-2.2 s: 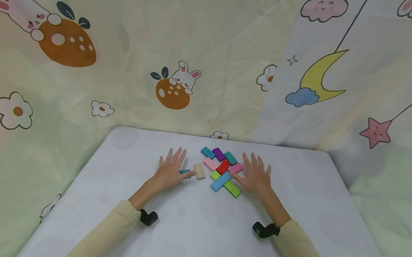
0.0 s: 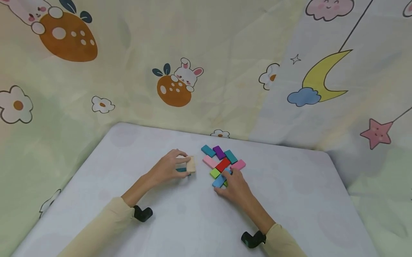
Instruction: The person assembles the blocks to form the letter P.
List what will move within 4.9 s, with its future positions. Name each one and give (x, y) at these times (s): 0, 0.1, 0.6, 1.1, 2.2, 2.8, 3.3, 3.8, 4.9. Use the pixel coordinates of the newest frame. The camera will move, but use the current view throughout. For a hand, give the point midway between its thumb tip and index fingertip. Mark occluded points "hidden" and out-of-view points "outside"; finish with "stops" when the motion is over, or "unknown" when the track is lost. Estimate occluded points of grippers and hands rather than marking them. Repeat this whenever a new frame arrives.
natural wood block: (191, 164) (178, 167) (133, 199) (133, 201) (129, 203) stops
light blue block: (221, 178) (221, 179) (214, 173) (166, 163) (139, 181) stops
left hand: (189, 167) (177, 170) (132, 202) (131, 204) (128, 207) (127, 206) (128, 206) (133, 198) (132, 196)
right hand: (220, 183) (220, 183) (212, 176) (165, 167) (137, 185) (137, 186) (138, 186) (139, 186) (184, 179)

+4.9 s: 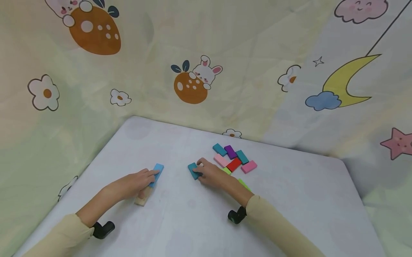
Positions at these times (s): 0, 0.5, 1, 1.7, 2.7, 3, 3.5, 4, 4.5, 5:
teal block: (194, 171) (190, 163) (164, 153) (162, 157) stops
long lime green block: (244, 183) (244, 183) (244, 183) (244, 183) (244, 183) (244, 186) (243, 190) (234, 181) (179, 150) (167, 146)
right hand: (196, 176) (190, 167) (163, 157) (161, 159) (174, 161) (220, 171) (243, 196) (235, 187) (180, 153) (168, 147)

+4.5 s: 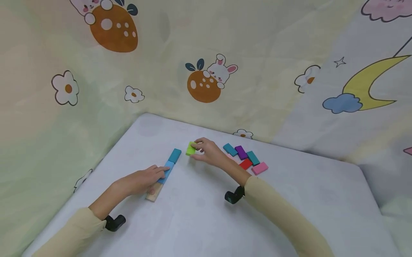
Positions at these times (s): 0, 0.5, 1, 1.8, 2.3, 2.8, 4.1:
long lime green block: (191, 148) (178, 144) stops
pink block: (259, 168) (259, 168) (259, 168) (259, 168) (259, 168) (259, 169) (194, 132)
right hand: (192, 151) (179, 145) (180, 148) (194, 142) (259, 166) (259, 168) (193, 134)

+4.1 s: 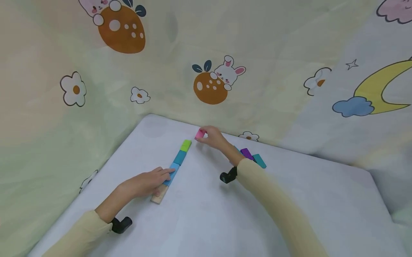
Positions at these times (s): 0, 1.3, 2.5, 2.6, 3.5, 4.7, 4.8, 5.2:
pink block: (200, 134) (190, 135) stops
teal block: hidden hidden (262, 159) (263, 154) (202, 138) stops
right hand: (199, 136) (190, 134) (263, 159) (263, 155) (202, 139) (242, 141) (248, 154) (255, 176)

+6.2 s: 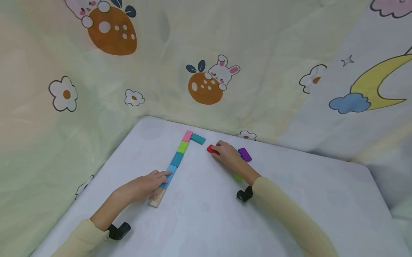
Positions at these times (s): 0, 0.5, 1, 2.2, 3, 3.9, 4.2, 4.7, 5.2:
purple block: (245, 154) (245, 154) (245, 154) hidden (214, 162) stops
right hand: (213, 153) (208, 150) (217, 145) unknown

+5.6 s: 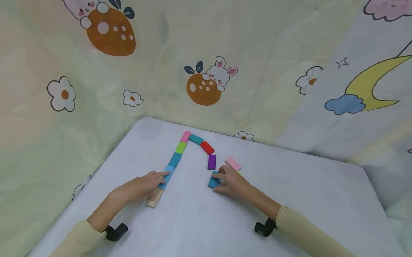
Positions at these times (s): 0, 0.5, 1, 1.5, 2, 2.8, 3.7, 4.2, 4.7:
teal block: (214, 180) (209, 179) (206, 177) stops
light pink block: (233, 163) (233, 163) (233, 163) (233, 163) (233, 164) (188, 173) stops
small lime green square block: (237, 176) (237, 176) (237, 176) (237, 176) (237, 176) (237, 176) (237, 176) (237, 176) (206, 168)
right hand: (214, 186) (213, 180) (212, 178) (211, 177) (235, 163) (189, 176) (221, 171) (240, 181) (207, 171)

